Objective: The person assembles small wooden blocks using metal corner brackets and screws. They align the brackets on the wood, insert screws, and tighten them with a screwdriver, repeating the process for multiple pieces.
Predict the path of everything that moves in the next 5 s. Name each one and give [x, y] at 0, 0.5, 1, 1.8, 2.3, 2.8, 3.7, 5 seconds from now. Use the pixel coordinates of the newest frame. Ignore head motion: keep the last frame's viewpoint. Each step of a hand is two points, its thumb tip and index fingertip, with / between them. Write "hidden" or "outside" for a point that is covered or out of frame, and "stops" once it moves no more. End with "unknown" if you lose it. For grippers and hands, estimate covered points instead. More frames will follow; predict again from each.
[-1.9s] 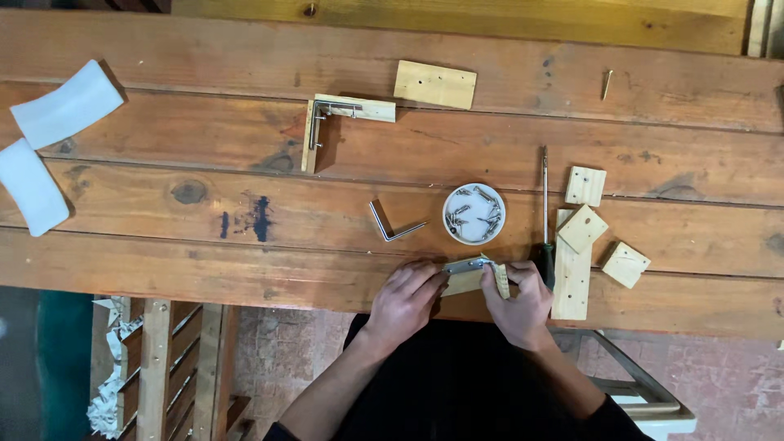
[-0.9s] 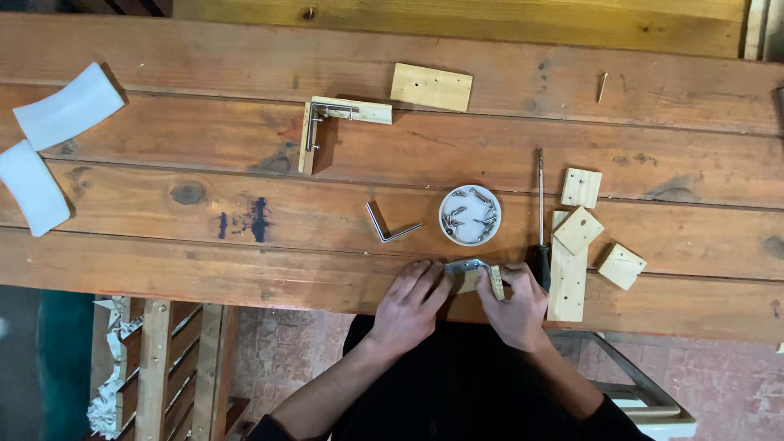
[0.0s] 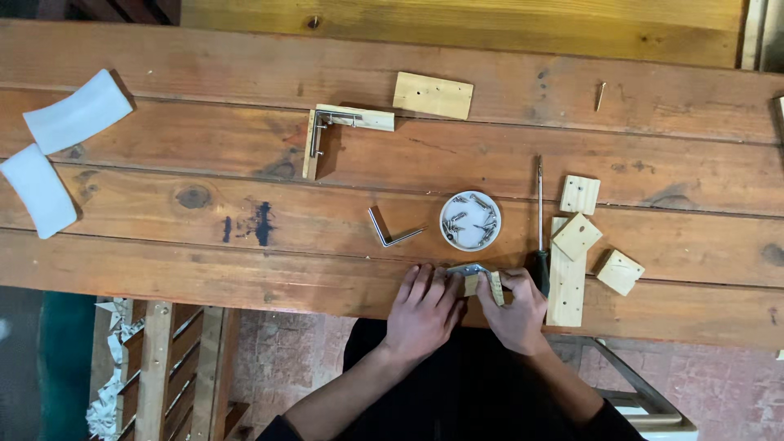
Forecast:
small square wooden block: [496, 288] [494, 286] [496, 284] [531, 283] stops
left hand: [463, 299]/[460, 275] [460, 301]/[458, 277] [453, 300]/[457, 276] [436, 307]/[457, 277] [448, 306]/[459, 278] [453, 306]/[459, 273] [454, 312]/[458, 275] [458, 276]/[462, 275]
right hand: [481, 273]/[500, 285] [482, 278]/[503, 285] [483, 278]/[504, 283] [491, 294]/[519, 261] [494, 262]/[492, 241] [474, 234]/[451, 222] [473, 275]/[475, 273] [473, 283]/[479, 272]

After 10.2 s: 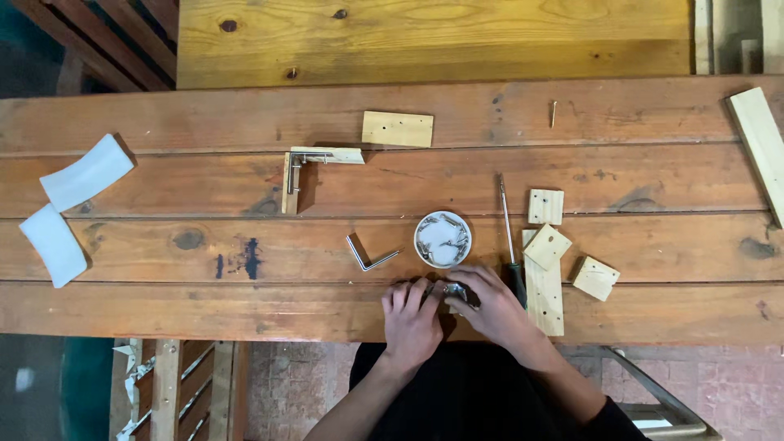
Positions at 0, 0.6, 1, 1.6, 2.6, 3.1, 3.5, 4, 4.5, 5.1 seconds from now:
screwdriver with black and green handle: [511, 252] [511, 252] [514, 254] [493, 321] [456, 324] [461, 327] [457, 325] [464, 329] [456, 329] [462, 324]
left hand: [434, 305]/[441, 282] [427, 300]/[442, 286] [447, 294]/[442, 284] stops
right hand: [449, 301]/[448, 281] [489, 313]/[491, 287] [520, 319]/[485, 301] [539, 351]/[541, 324] [496, 351]/[487, 328] [469, 354]/[489, 323] [465, 355]/[486, 319] [483, 353]/[479, 330] [454, 362]/[469, 323] [471, 344]/[473, 315]

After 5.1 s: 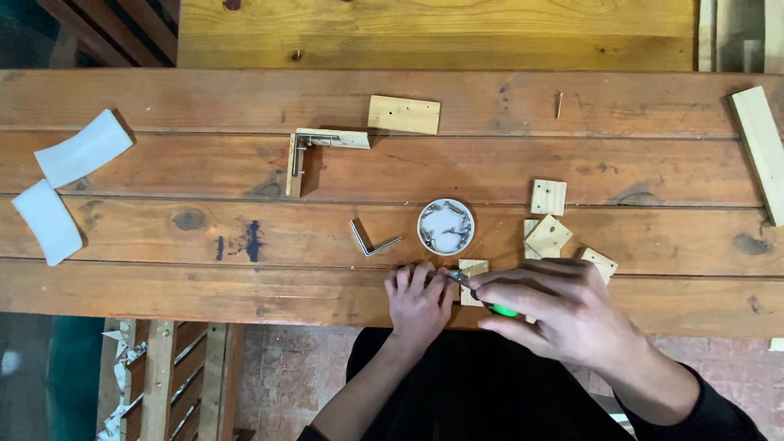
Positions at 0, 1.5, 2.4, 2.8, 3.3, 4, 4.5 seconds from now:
screwdriver with black and green handle: [480, 295] [481, 298] [478, 294] [484, 295] [486, 297] [489, 299] [508, 317]
right hand: [479, 324]/[482, 294] [494, 322]/[491, 302] [491, 322]/[491, 293] [487, 320]/[499, 295] [482, 321]/[499, 294] [479, 313]/[512, 297] [488, 347]/[500, 316]

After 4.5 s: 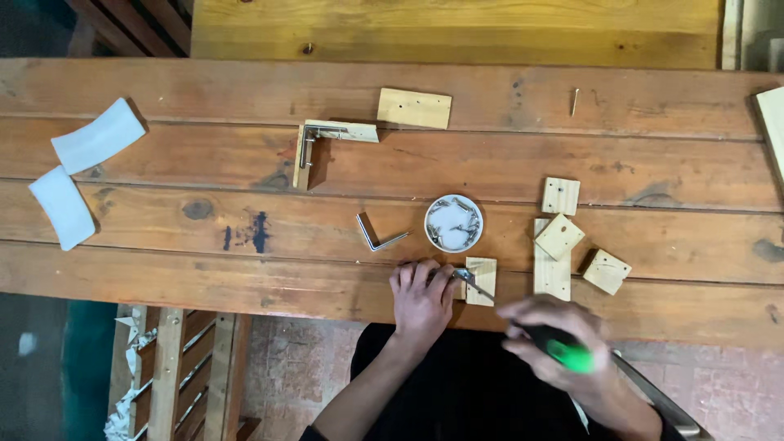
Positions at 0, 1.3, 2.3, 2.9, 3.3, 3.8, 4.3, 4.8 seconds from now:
screwdriver with black and green handle: [517, 317] [507, 252] [515, 264] [496, 279] [499, 296] [485, 305] [473, 301] [464, 303]
left hand: [456, 280]/[451, 268] [443, 254]/[450, 245] [443, 241]/[446, 239] [435, 277]/[437, 277] stops
right hand: [496, 347]/[508, 316] [495, 289]/[489, 284] [504, 297]/[503, 292] [488, 311]/[488, 306] [502, 325]/[511, 316] [490, 326]/[494, 307] [487, 323]/[482, 310] [473, 326]/[466, 311]

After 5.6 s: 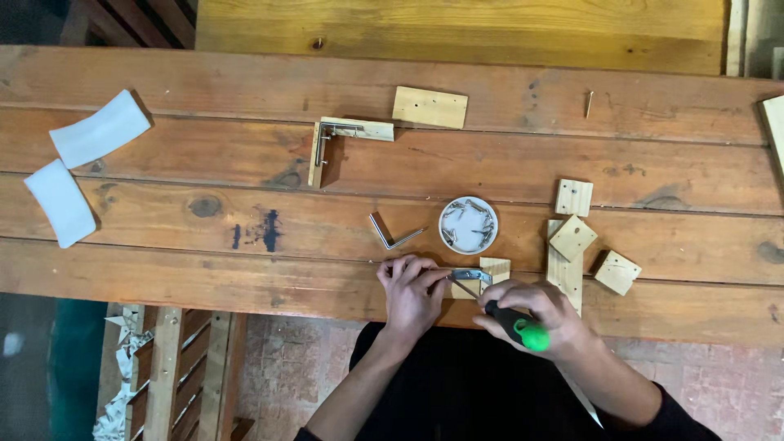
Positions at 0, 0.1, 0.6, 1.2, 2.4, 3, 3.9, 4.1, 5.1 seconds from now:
screwdriver with black and green handle: [490, 306] [495, 307] [491, 310] [476, 307] [472, 309] [473, 310] [475, 307] [478, 307] [482, 306]
right hand: [478, 321]/[497, 308] [476, 319]/[501, 311] [509, 352]/[499, 310] [473, 355]/[481, 320] [490, 357]/[473, 337] [493, 353]/[477, 332] [476, 359]/[493, 328] [476, 361]/[493, 328] [489, 330]/[492, 323]

